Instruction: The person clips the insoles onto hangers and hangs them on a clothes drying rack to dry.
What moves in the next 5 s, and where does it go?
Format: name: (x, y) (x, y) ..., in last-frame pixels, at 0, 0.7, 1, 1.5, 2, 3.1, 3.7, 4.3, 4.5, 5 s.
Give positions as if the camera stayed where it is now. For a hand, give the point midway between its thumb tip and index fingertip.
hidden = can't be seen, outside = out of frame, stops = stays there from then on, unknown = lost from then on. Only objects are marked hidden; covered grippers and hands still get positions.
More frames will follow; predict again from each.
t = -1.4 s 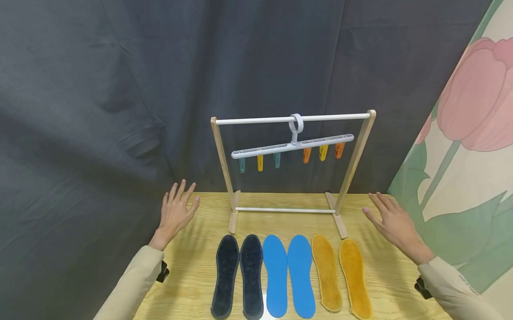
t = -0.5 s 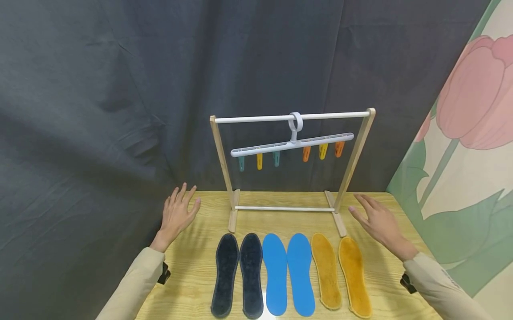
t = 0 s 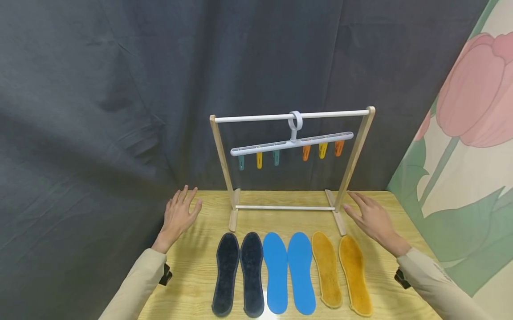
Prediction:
left hand: (205, 196) (206, 200) (208, 204) (208, 206) (209, 207) (210, 213) (210, 215) stops
right hand: (353, 200) (344, 199) (340, 199) (334, 198) (326, 194) (308, 192) (300, 192) (295, 193) (294, 192) (291, 191)

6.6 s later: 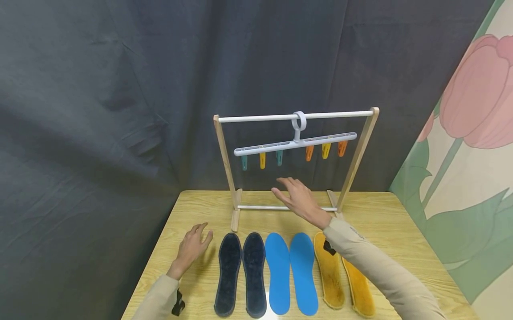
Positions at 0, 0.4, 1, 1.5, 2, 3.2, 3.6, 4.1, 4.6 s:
left hand: (216, 228) (215, 229) (216, 234) (217, 238) (217, 241) (223, 247) (227, 250) stops
right hand: (281, 185) (277, 184) (271, 182) (265, 179) (259, 174) (252, 164) stops

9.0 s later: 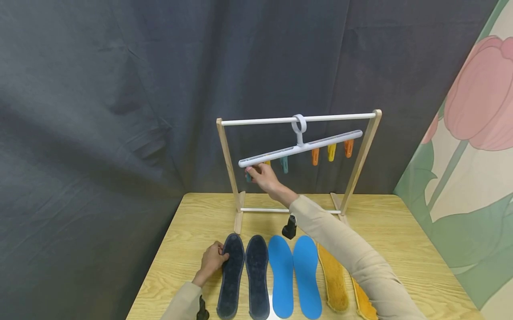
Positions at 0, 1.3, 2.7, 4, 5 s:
dark navy fleece insole: (231, 276) (225, 269) (228, 253) (235, 237) (239, 226)
left hand: (232, 252) (229, 241) (233, 226) (238, 215) (240, 204)

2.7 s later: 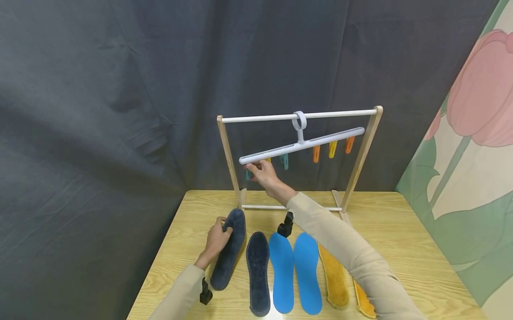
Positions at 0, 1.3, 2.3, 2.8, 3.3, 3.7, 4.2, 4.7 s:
dark navy fleece insole: (229, 250) (236, 233) (240, 223) (241, 220) (243, 219) (244, 219) (246, 216) (247, 213)
left hand: (235, 223) (239, 212) (241, 201) (242, 200) (243, 198) (244, 198) (245, 196) (245, 193)

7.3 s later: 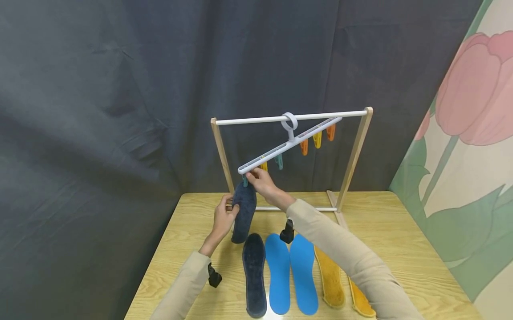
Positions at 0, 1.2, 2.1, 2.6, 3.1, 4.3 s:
dark navy fleece insole: (244, 211) (250, 201) stops
left hand: (242, 201) (247, 218) (248, 227) (246, 229) (245, 230) (246, 238)
right hand: (252, 172) (259, 172) (266, 174) (270, 171) (266, 169) (268, 164)

